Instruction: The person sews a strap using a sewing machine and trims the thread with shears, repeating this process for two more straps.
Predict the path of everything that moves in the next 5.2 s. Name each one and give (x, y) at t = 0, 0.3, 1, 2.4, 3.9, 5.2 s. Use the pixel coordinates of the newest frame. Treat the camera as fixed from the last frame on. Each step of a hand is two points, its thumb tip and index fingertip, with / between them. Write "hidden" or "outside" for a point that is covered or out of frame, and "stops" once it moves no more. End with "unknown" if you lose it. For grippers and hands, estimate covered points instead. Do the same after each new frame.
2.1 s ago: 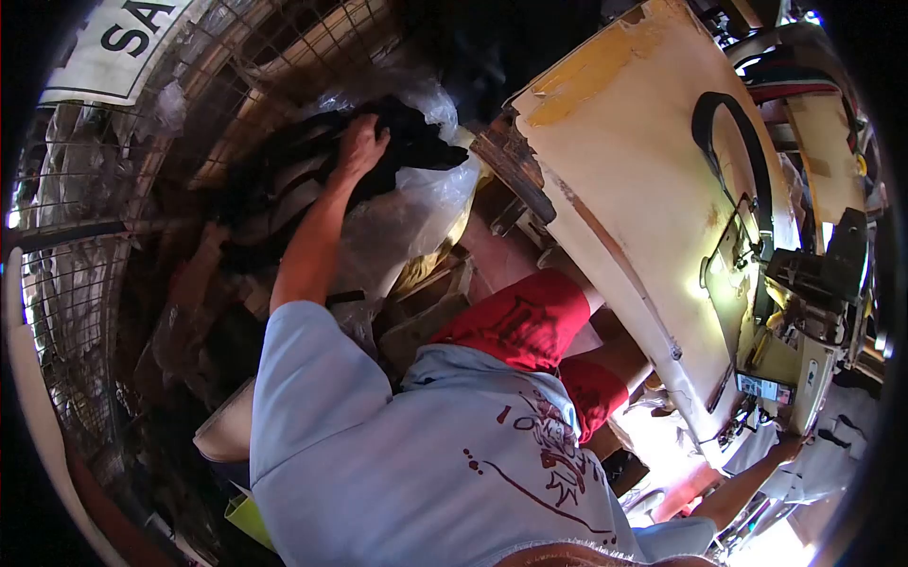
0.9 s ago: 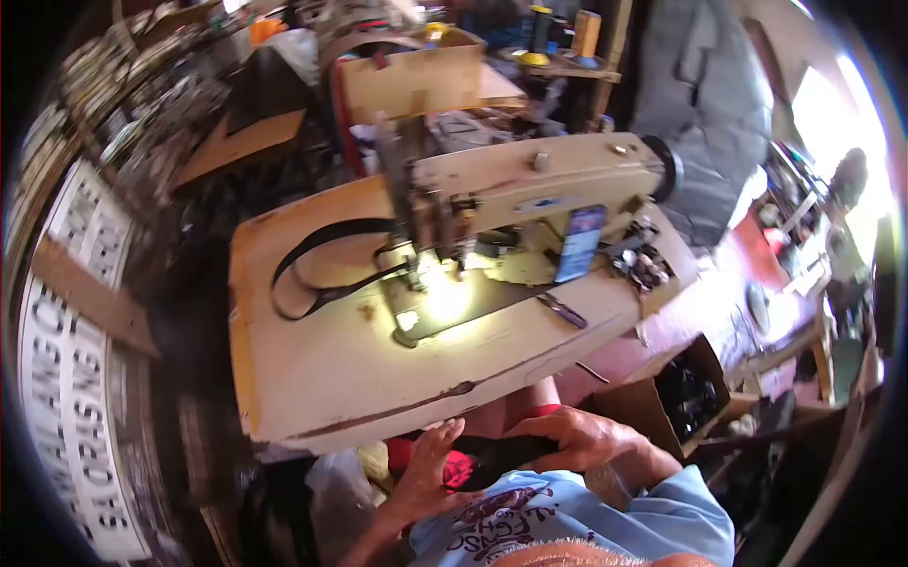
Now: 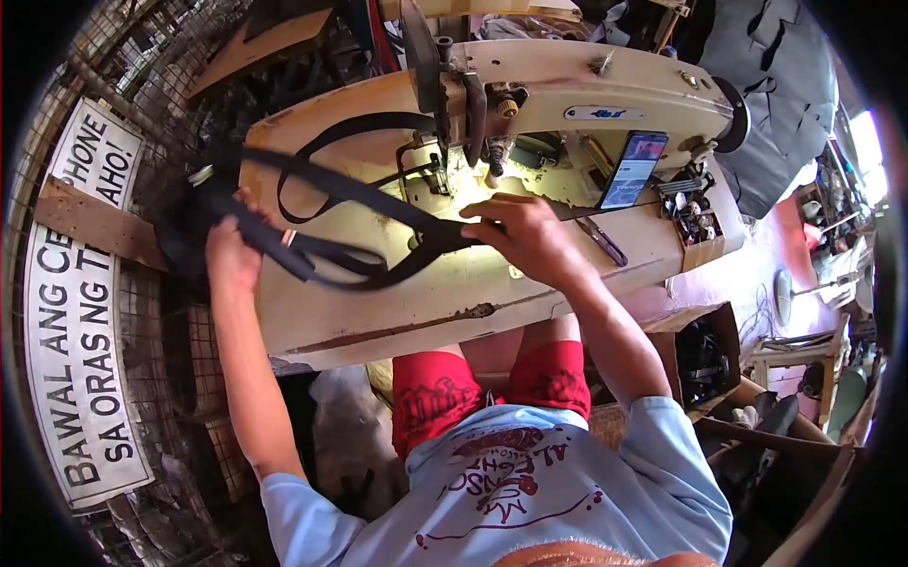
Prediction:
black suspender strap with metal clips: (426, 234) (433, 226) (438, 203) (347, 204) (341, 207) (337, 207)
left hand: (239, 209)/(239, 197) (374, 224)/(374, 185) (438, 217)/(430, 194) (436, 212)/(430, 184) (433, 203)/(431, 182) (434, 202)/(433, 186)
right hand: (473, 236)/(472, 219) (463, 221)/(465, 207) (606, 209)/(602, 172) (742, 99)/(746, 105) (725, 75)/(719, 60) (749, 125)/(738, 124)

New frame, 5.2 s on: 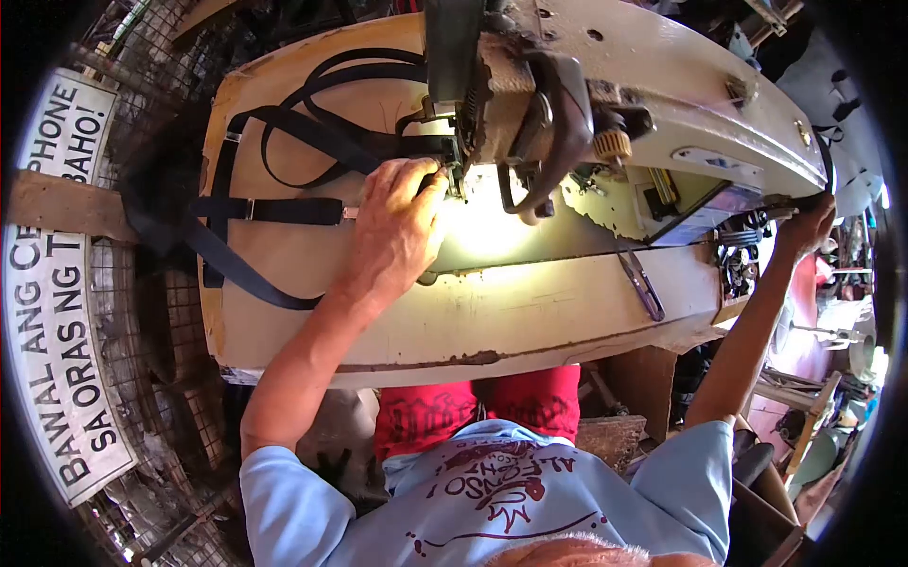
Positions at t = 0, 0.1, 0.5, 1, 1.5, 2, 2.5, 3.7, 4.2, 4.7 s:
black suspender strap with metal clips: (305, 211) (301, 213) (458, 222) (467, 232) (466, 218) (476, 216) (470, 212) (465, 206) stops
black suspender strap with metal clips: (372, 139) (372, 139) (372, 139) (372, 139) (372, 139) (372, 139) (372, 139) (336, 178) (339, 191) (336, 205)
black sewing machine handwheel: (824, 163) (825, 166) (823, 171) (825, 183) (825, 183) (825, 183) (821, 170) stops
left hand: (440, 211)/(441, 188) (435, 218)/(440, 195) (437, 245)/(439, 225) (439, 245)/(445, 229) (440, 224)/(442, 209) (443, 225)/(438, 203) (421, 205)/(424, 186) (432, 224)/(441, 179) (446, 224)/(435, 197) (453, 229)/(441, 178)
right hand: (831, 197)/(817, 186) (832, 197)/(818, 186) (835, 188)/(828, 182) (492, 308)/(491, 273) (495, 280)/(488, 246) (529, 274)/(532, 233) (816, 114)/(813, 108) (809, 112)/(803, 95) (813, 116)/(804, 93) (800, 113)/(809, 124)

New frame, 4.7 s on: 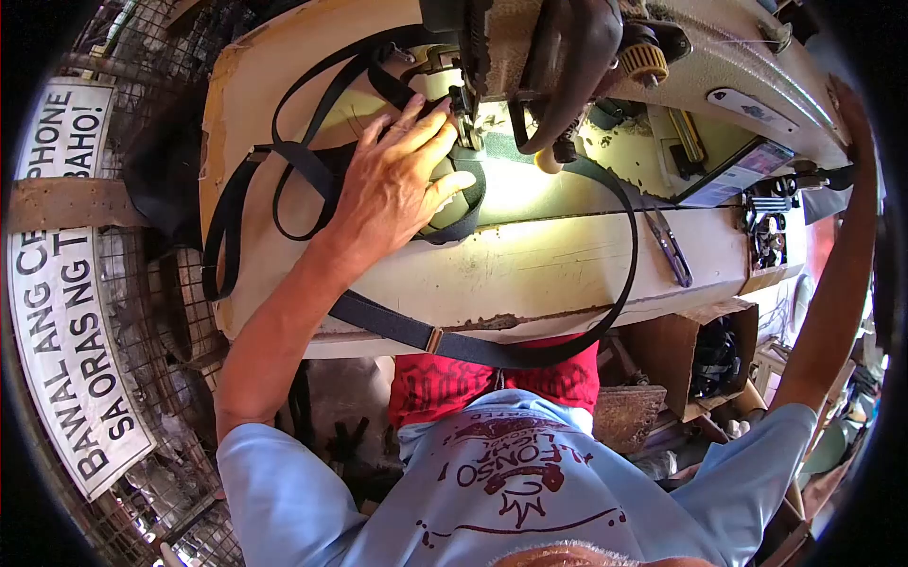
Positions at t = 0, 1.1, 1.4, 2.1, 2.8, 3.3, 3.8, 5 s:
black suspender strap with metal clips: (335, 162) (335, 163) (334, 163) (335, 161) (364, 135) (342, 118) (332, 131) (207, 109)
purple-handled thread shears: (668, 247) (668, 247) (668, 247) (668, 247) (668, 247) (651, 261) hidden (684, 241)
left hand: (465, 183)/(450, 129) (466, 172)/(446, 117) (461, 175)/(445, 122) (470, 177)/(445, 122) (373, 172)/(354, 101) (351, 153)/(321, 122) (339, 164)/(311, 130) (140, 102)/(146, 77)

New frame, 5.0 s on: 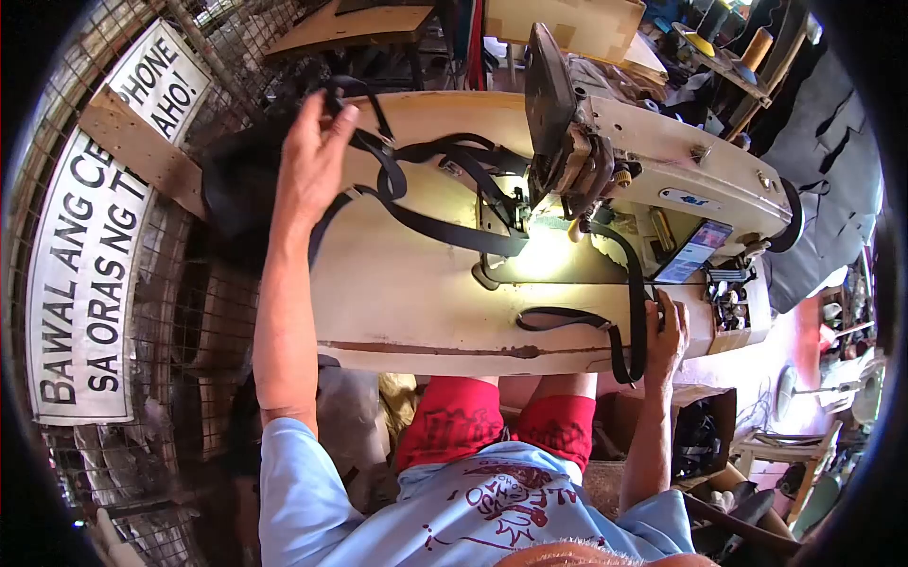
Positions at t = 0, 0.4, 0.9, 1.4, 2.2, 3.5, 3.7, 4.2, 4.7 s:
black suspender strap with metal clips: (504, 244) (504, 244) (504, 244) (504, 244) (504, 244) (522, 247) (530, 240) (513, 242) (505, 245)
black suspender strap with metal clips: (372, 142) (268, 100) (115, 203) (355, 437) (794, 478) hidden hidden hidden hidden
left hand: (352, 109)/(344, 93) (166, 21)/outside unknown
right hand: (652, 304)/(661, 291) (652, 305)/(659, 293) (316, 277)/(371, 184) (549, 539)/(570, 428) (801, 479)/(809, 473) (565, 395)/(587, 360) (596, 332)/(611, 325) (592, 224)/(593, 201) (714, 269)/(718, 246)

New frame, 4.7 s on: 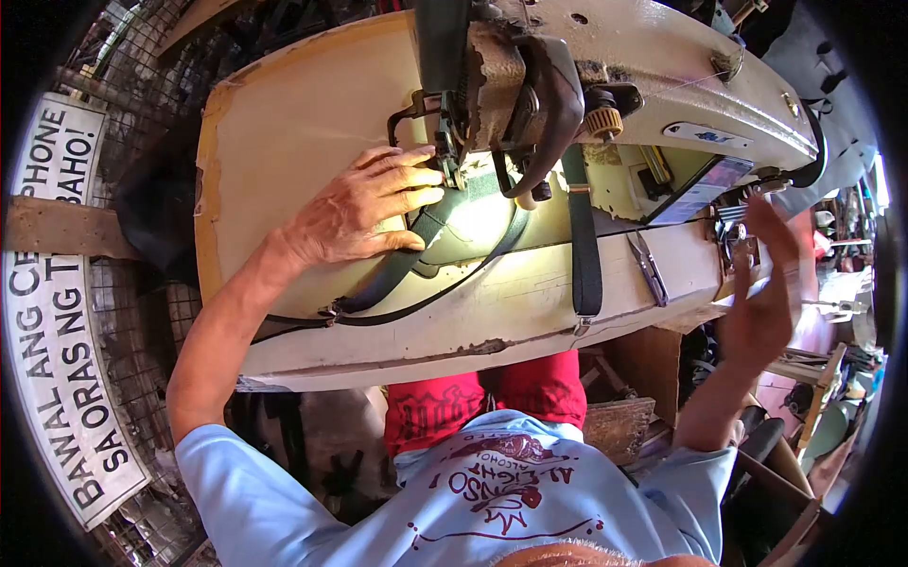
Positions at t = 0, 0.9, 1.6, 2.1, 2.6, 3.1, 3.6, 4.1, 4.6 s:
black suspender strap with metal clips: (440, 210) (435, 209) (439, 208) (440, 205) (444, 208) (447, 209) (449, 206) (460, 208) (457, 206)
left hand: (419, 249)/(437, 194) (419, 242)/(436, 186) (427, 236)/(433, 190) (423, 236)/(433, 183) (436, 247)/(435, 190) (443, 252)/(438, 191) (446, 250)/(437, 188) (464, 251)/(440, 194) (464, 244)/(440, 185)
right hand: (740, 238)/(748, 208) (799, 87)/(789, 60) (792, 76)/(792, 68) (805, 156)/(806, 148) (810, 82)/(806, 67) (795, 97)/(789, 69) (835, 156)/(837, 136) (797, 89)/(785, 61) (781, 99)/(788, 79)

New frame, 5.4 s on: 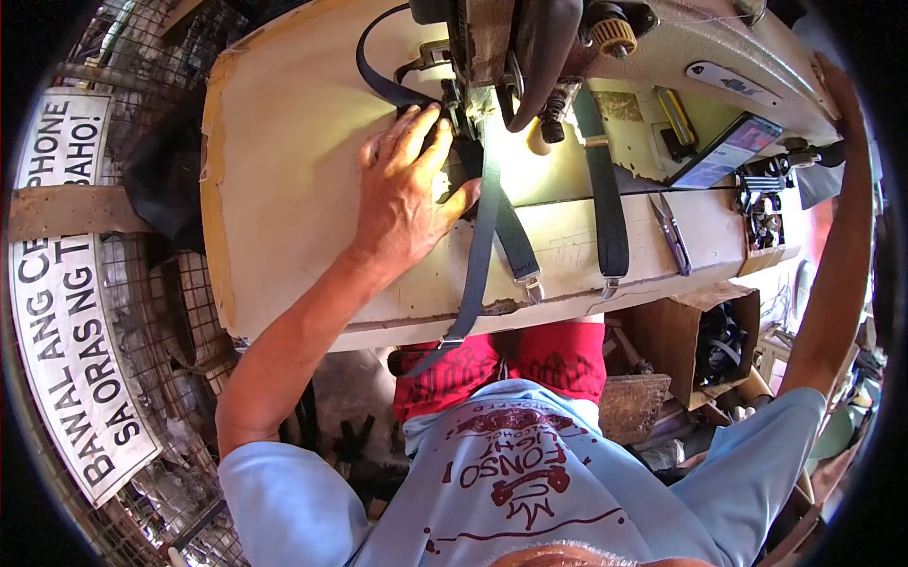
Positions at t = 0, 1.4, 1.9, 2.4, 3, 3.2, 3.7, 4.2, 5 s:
black suspender strap with metal clips: (475, 163) (469, 153) (471, 154) (471, 151) (473, 153) (473, 153) (472, 152) (472, 151) (466, 143)
left hand: (469, 185)/(445, 126) (470, 183)/(448, 126) (474, 179)/(444, 122) (476, 176)/(443, 122) (473, 176)/(443, 124) (474, 176)/(443, 123) (475, 175)/(441, 119) (476, 176)/(441, 118) (442, 166)/(438, 138)
right hand: (816, 79)/(820, 63) (596, 109)/(592, 81) unknown

